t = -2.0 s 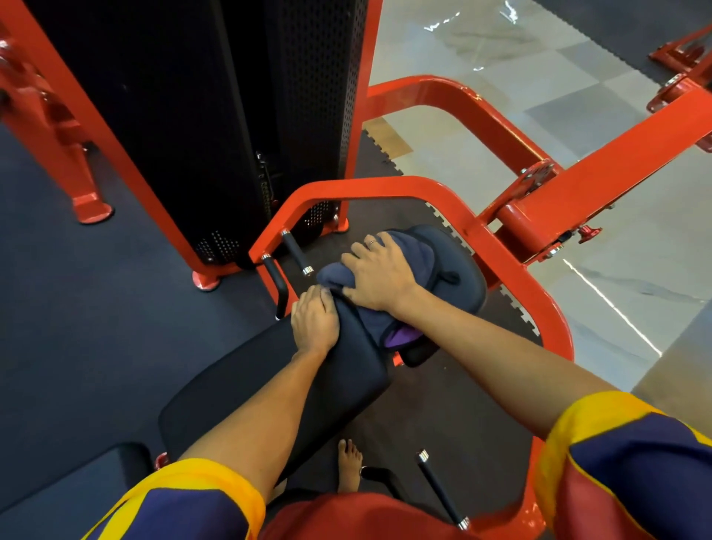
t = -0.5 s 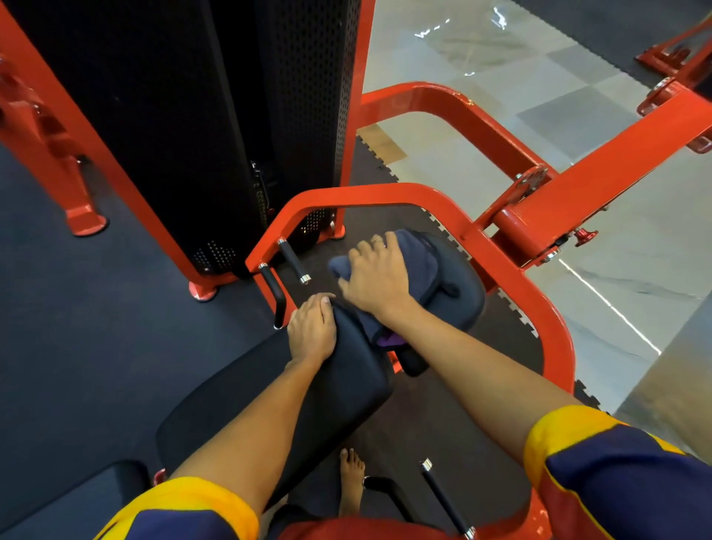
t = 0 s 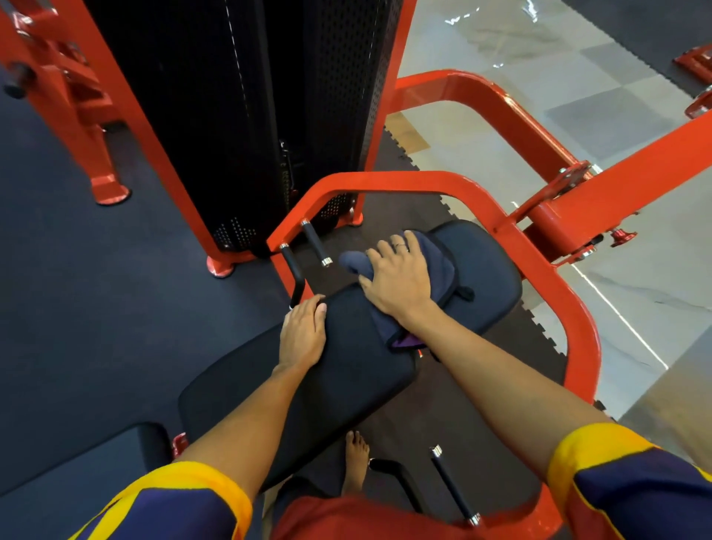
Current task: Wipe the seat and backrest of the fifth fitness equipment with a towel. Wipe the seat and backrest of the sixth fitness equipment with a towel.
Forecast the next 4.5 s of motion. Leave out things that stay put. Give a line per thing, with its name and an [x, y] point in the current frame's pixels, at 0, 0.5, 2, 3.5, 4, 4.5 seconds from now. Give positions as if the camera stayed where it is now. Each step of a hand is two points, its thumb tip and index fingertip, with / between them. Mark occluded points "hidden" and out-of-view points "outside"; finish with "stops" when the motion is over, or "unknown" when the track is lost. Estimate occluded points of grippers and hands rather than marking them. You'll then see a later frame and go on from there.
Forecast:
dark blue and purple towel: [407, 285] [347, 309] outside hidden hidden hidden
left hand: [318, 306]/[320, 300] [284, 325]/[285, 315] outside unknown
right hand: [362, 275]/[377, 264] [309, 314]/[314, 301] outside unknown

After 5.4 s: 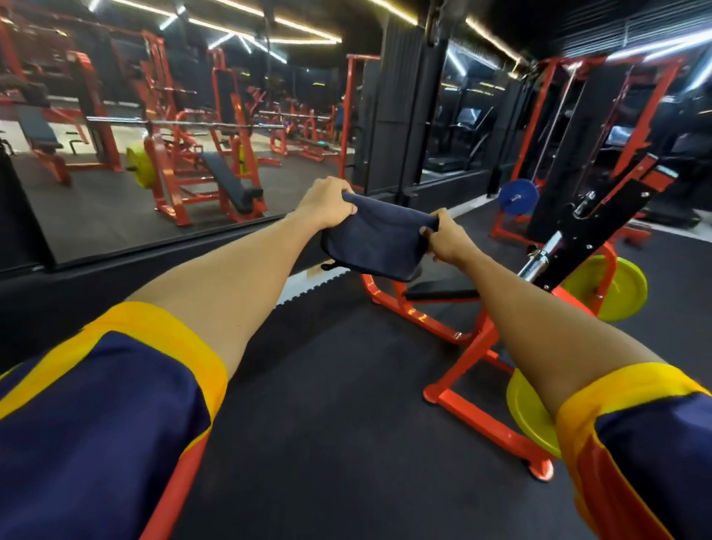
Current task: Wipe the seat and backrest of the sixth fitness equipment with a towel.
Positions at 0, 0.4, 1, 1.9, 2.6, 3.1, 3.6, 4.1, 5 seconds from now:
dark blue and purple towel: [378, 237] [366, 206] [365, 189] [377, 209] [405, 230] [416, 243] [412, 251] [415, 260] [415, 259]
left hand: [351, 207]/[352, 202] [343, 184]/[345, 181] [350, 174]/[351, 171] [371, 205]/[371, 201] [400, 232]/[405, 230] [405, 239]/[406, 241] [407, 247]/[407, 247] stops
right hand: [425, 230]/[430, 228] [400, 198]/[404, 197] [390, 184]/[394, 181] [393, 205]/[398, 206] [404, 222]/[409, 234] [416, 239]/[422, 242] [411, 247]/[417, 249] [418, 254]/[417, 257] [418, 253]/[417, 259]

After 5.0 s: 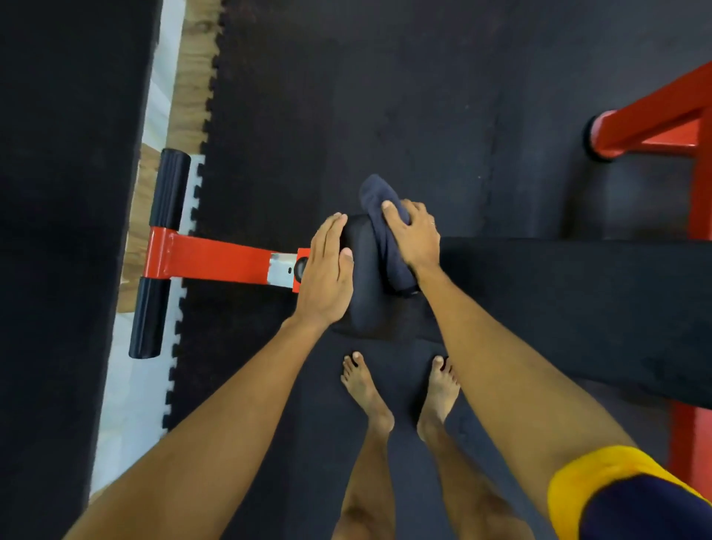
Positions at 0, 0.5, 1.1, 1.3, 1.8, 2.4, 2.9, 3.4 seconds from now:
dark blue and purple towel: [388, 234] [408, 233] [404, 233] [407, 240] [415, 258] [431, 261] [422, 275] [410, 285]
left hand: [344, 249]/[339, 218] [357, 234]/[352, 210] [354, 234]/[351, 211] [356, 237]/[354, 210] stops
right hand: [387, 203]/[388, 211] [408, 203]/[408, 209] [402, 202]/[398, 209] [402, 223]/[407, 215] [412, 256]/[430, 239] [436, 233]/[434, 250] [420, 270]/[425, 272] [398, 280]/[418, 279]

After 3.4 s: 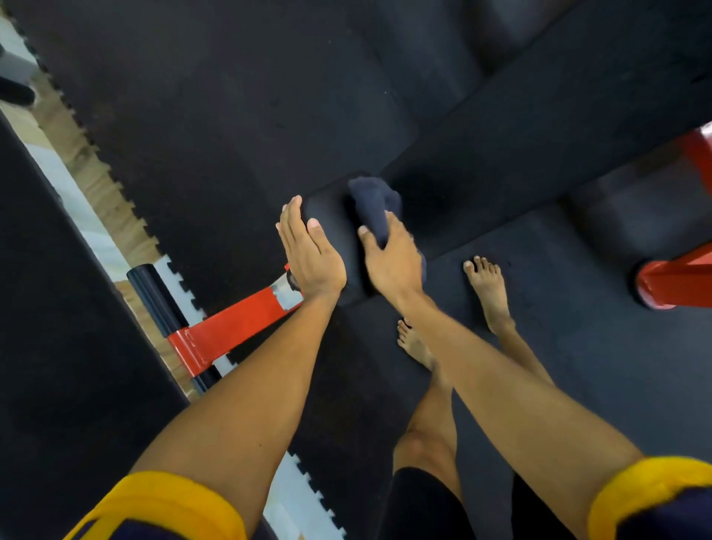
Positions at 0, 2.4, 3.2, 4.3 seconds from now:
dark blue and purple towel: [380, 226] [406, 250] [408, 239] [454, 173]
left hand: [305, 223]/[295, 202] [322, 247]/[293, 224] [335, 251]/[296, 231] [396, 221]/[374, 185]
right hand: [366, 229]/[384, 216] [397, 259]/[411, 242] [406, 236]/[409, 223] [448, 217]/[417, 203]

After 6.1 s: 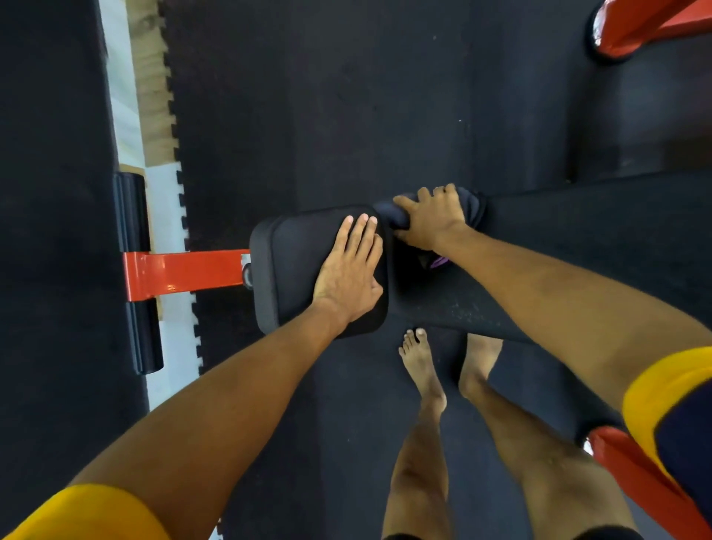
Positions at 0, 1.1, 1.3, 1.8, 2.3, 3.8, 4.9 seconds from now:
dark blue and purple towel: [434, 220] [450, 307] [434, 288] [439, 311] [464, 314] [474, 219] [554, 227]
left hand: [378, 271]/[376, 226] [385, 280]/[387, 242] [389, 289]/[392, 251] [390, 303]/[393, 262] [390, 303]/[394, 263] [396, 268]/[389, 220] [460, 243]/[439, 210]
right hand: [394, 229]/[402, 195] [418, 323]/[405, 289] [394, 307]/[383, 277] [414, 337]/[390, 313] [446, 338]/[412, 322] [446, 230]/[437, 189] [529, 249]/[510, 203]

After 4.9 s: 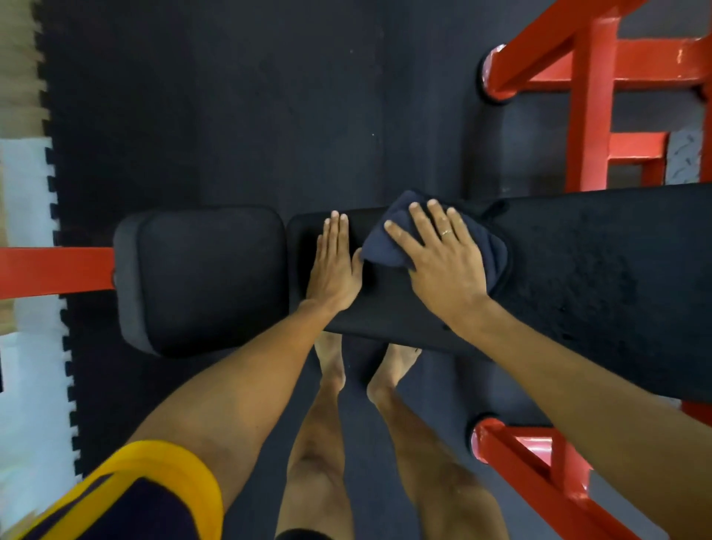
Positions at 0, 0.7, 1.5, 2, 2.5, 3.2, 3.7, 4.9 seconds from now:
dark blue and purple towel: [434, 239] [418, 281] [439, 337] [450, 331] [464, 314] [477, 221] [492, 215] [604, 282]
left hand: [357, 250]/[339, 216] [358, 247]/[341, 218] [353, 281]/[337, 253] [357, 281]/[338, 252] [367, 286]/[350, 257] [395, 273]/[383, 239] [414, 237]/[402, 207] [468, 250]/[465, 211]
right hand: [414, 258]/[398, 214] [395, 302]/[375, 263] [410, 356]/[393, 339] [436, 355]/[397, 342] [441, 338]/[417, 309] [444, 230]/[442, 191] [452, 212]/[459, 178] [569, 299]/[585, 240]

